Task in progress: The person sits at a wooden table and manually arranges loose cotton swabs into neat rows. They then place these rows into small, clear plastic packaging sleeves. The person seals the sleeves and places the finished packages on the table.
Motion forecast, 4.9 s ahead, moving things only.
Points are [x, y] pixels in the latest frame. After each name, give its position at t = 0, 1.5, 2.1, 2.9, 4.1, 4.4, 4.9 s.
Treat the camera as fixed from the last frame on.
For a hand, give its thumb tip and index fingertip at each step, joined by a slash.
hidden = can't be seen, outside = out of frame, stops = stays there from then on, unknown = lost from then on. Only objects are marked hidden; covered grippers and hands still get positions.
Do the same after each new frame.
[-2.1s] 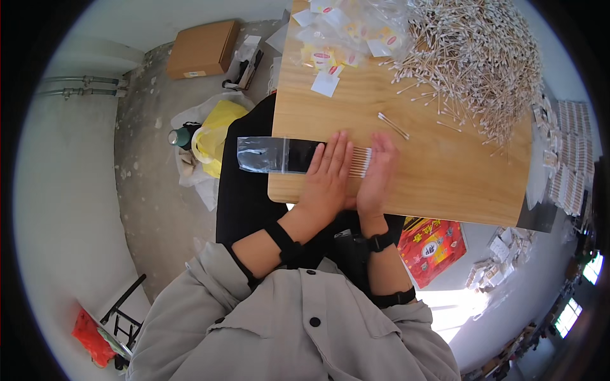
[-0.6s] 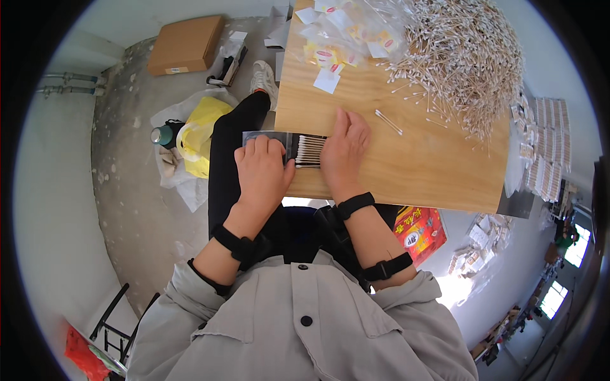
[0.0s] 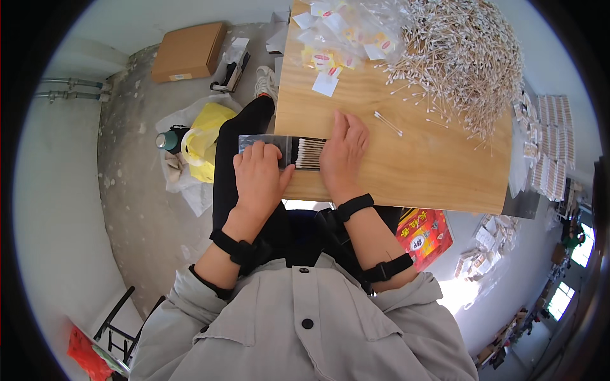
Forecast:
clear plastic sleeve: [262, 144] [261, 152] [266, 154] [266, 152] [245, 149] stops
flat black guide strip: [294, 152] [280, 153] [300, 156] [310, 154] [299, 148] stops
row of cotton swabs: [311, 153] [288, 152] [284, 153] [284, 152] [265, 147] stops
yellow and white paper label: [326, 83] [326, 83] [326, 83] [362, 192] [288, 155] [292, 183] [301, 166]
left hand: [287, 169]/[276, 155] [255, 143]/[228, 128] [255, 142]/[260, 143] [242, 138]/[251, 139] [296, 168]/[291, 161] [298, 190]/[293, 183] [283, 165]/[277, 163]
right hand: [339, 135]/[338, 110] [306, 130]/[310, 108] [329, 122]/[336, 100] [365, 206]/[370, 190] [297, 171]/[305, 144] [302, 183]/[300, 170] [313, 170]/[316, 164]

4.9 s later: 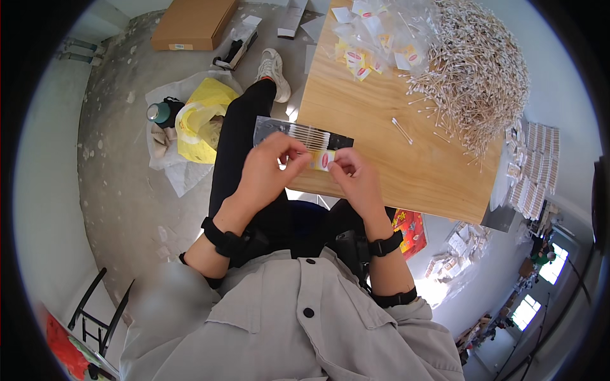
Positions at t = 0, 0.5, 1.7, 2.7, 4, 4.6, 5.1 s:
flat black guide strip: [329, 142] [330, 145] [324, 145] [312, 146] stops
row of cotton swabs: [309, 138] [302, 141] [297, 140] [285, 140] stops
yellow and white paper label: [322, 160] [325, 144] [308, 143] [292, 141] stops
pair of cotton swabs: [402, 130] [402, 130] [402, 130] [384, 135] hidden hidden hidden
left hand: [304, 156]/[297, 152] [277, 128]/[278, 130] [276, 117]/[281, 128] [376, 167]/[382, 126] [374, 180]/[385, 145] [379, 180]/[389, 140] [379, 181]/[388, 144]
right hand: [329, 164]/[332, 159] [331, 151]/[339, 148] [335, 131]/[341, 114] [390, 139]/[397, 127] [427, 111]/[433, 113] [401, 142]/[404, 136] [396, 136]/[395, 128]

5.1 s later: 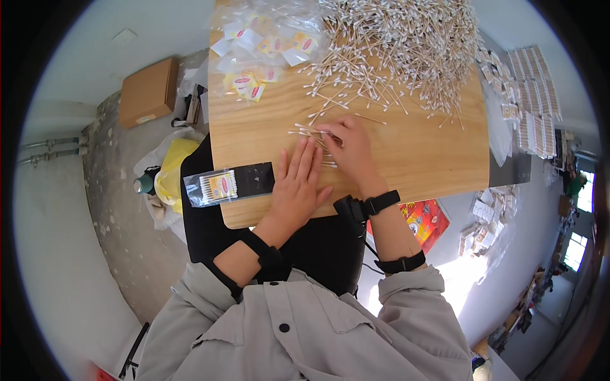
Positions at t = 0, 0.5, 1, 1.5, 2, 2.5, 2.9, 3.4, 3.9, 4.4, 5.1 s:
row of cotton swabs: [317, 143] [321, 146] [320, 158] [324, 156] [322, 155] [318, 155] [320, 155] [320, 159] stops
left hand: [329, 188]/[318, 148] [331, 185]/[323, 134] [330, 199]/[322, 150] [331, 197]/[320, 142] [330, 198]/[314, 144] [319, 213]/[314, 163] [324, 196]/[312, 137] [323, 198]/[314, 142] [322, 198]/[309, 141] [315, 203]/[307, 141] [311, 210]/[304, 152]
right hand: [327, 134]/[321, 127] [331, 114]/[326, 103] [339, 131]/[332, 121] [326, 121]/[321, 114] [337, 130]/[338, 121] [344, 141]/[342, 124] [348, 152]/[350, 136] [341, 165]/[342, 161] [330, 139]/[331, 134] [342, 144]/[344, 133] [329, 171]/[332, 165]

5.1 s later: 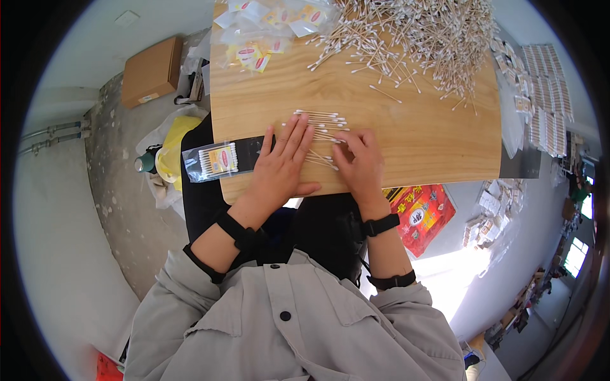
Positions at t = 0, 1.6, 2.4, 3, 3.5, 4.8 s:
left hand: [316, 187]/[310, 125] [307, 172]/[274, 113] [315, 158]/[280, 111] [317, 163]/[280, 110] [314, 163]/[291, 102] [330, 173]/[309, 112]
right hand: [336, 146]/[340, 141] [359, 143]/[366, 125] [366, 131]/[366, 112] [367, 123]/[361, 103] [351, 117]/[347, 106] [334, 119]/[340, 107]

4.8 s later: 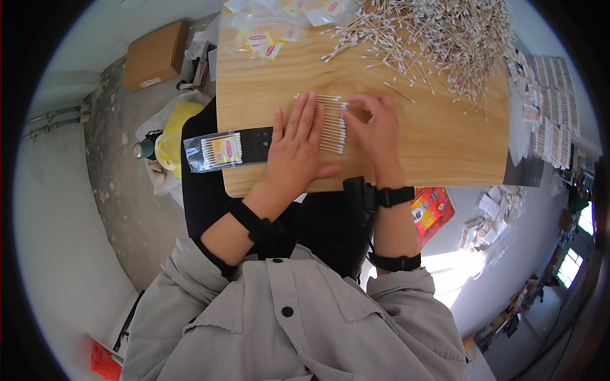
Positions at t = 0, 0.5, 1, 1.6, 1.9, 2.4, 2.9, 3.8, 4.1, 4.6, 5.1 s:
clear plastic sleeve: [213, 151] [213, 151] [213, 151] [213, 151] [213, 151] [213, 151] [213, 151] [225, 146] [228, 146] [230, 146] [235, 146]
row of cotton swabs: [220, 150] [220, 150] [220, 150] [220, 150] [220, 150] [220, 150] [220, 150] [233, 144] [235, 145] [236, 145] [231, 146]
yellow and white paper label: [224, 150] [224, 150] [224, 150] [224, 150] [224, 150] [224, 150] [224, 150] [237, 144] [238, 144] [240, 144] [226, 149]
row of cotton swabs: [329, 130] [329, 135] [318, 140] [279, 142] [276, 142] [281, 143] [278, 143] [265, 144] [267, 143] [260, 144] [258, 144]
small bunch of cotton swabs: [331, 101] [332, 82] stops
left hand: [337, 169]/[320, 105] [335, 168]/[318, 110] [320, 179]/[306, 124] [295, 184]/[266, 128] [294, 179]/[266, 128] [300, 179]/[271, 128] [303, 180]/[269, 129] [204, 133]/[203, 133] [207, 131]/[217, 135] [208, 133]/[217, 135] [240, 153]/[224, 118]
right hand: [345, 113]/[352, 101] [360, 101]/[365, 92] [348, 127]/[342, 108] [314, 122]/[313, 102] [300, 122]/[298, 103] [309, 118]/[304, 100] [298, 115]/[297, 89] [292, 112]/[289, 91] [293, 112]/[290, 92] [284, 113]/[281, 93] [283, 113]/[279, 93]

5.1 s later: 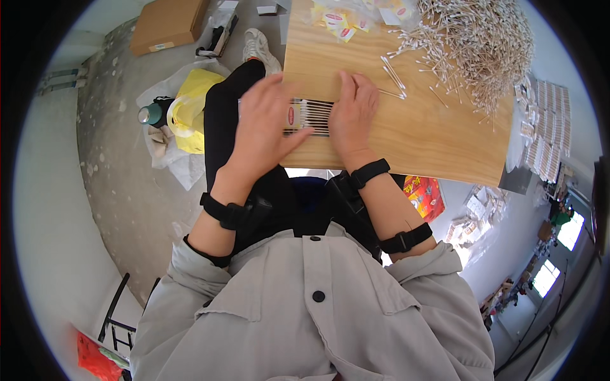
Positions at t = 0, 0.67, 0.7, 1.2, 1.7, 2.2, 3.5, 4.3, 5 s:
clear plastic sleeve: [292, 115] [273, 116] [273, 116] [274, 117] [271, 117] [272, 118] [262, 120] stops
flat black guide strip: [307, 116] [307, 117] [306, 117] [305, 119] [315, 119] [338, 122] [311, 119] stops
yellow and white paper label: [290, 115] [285, 117] [285, 117] [288, 117] [288, 116] [285, 116] [276, 119] stops
row of cotton swabs: [315, 117] [315, 118] [315, 118] [307, 118] [308, 117] [285, 117] [277, 119] stops
small bunch of cotton swabs: [394, 76] [394, 76] [394, 76] [394, 76] [394, 76] [394, 76] [390, 120] [397, 127] [396, 125]
left hand: [299, 123]/[296, 83] [264, 96]/[243, 82] [255, 93]/[245, 88] [256, 96]/[261, 109] [250, 95]/[261, 109] [255, 97]/[262, 108] [378, 146]/[380, 104] [383, 154]/[385, 112] [385, 153]/[386, 113]
right hand: [341, 92]/[343, 73] [343, 93]/[345, 73] [342, 93]/[345, 72] [325, 92]/[328, 72] [350, 104]/[347, 87] [310, 101]/[312, 82] [425, 103]/[431, 96] [418, 88]/[424, 87] [402, 109]/[407, 97]

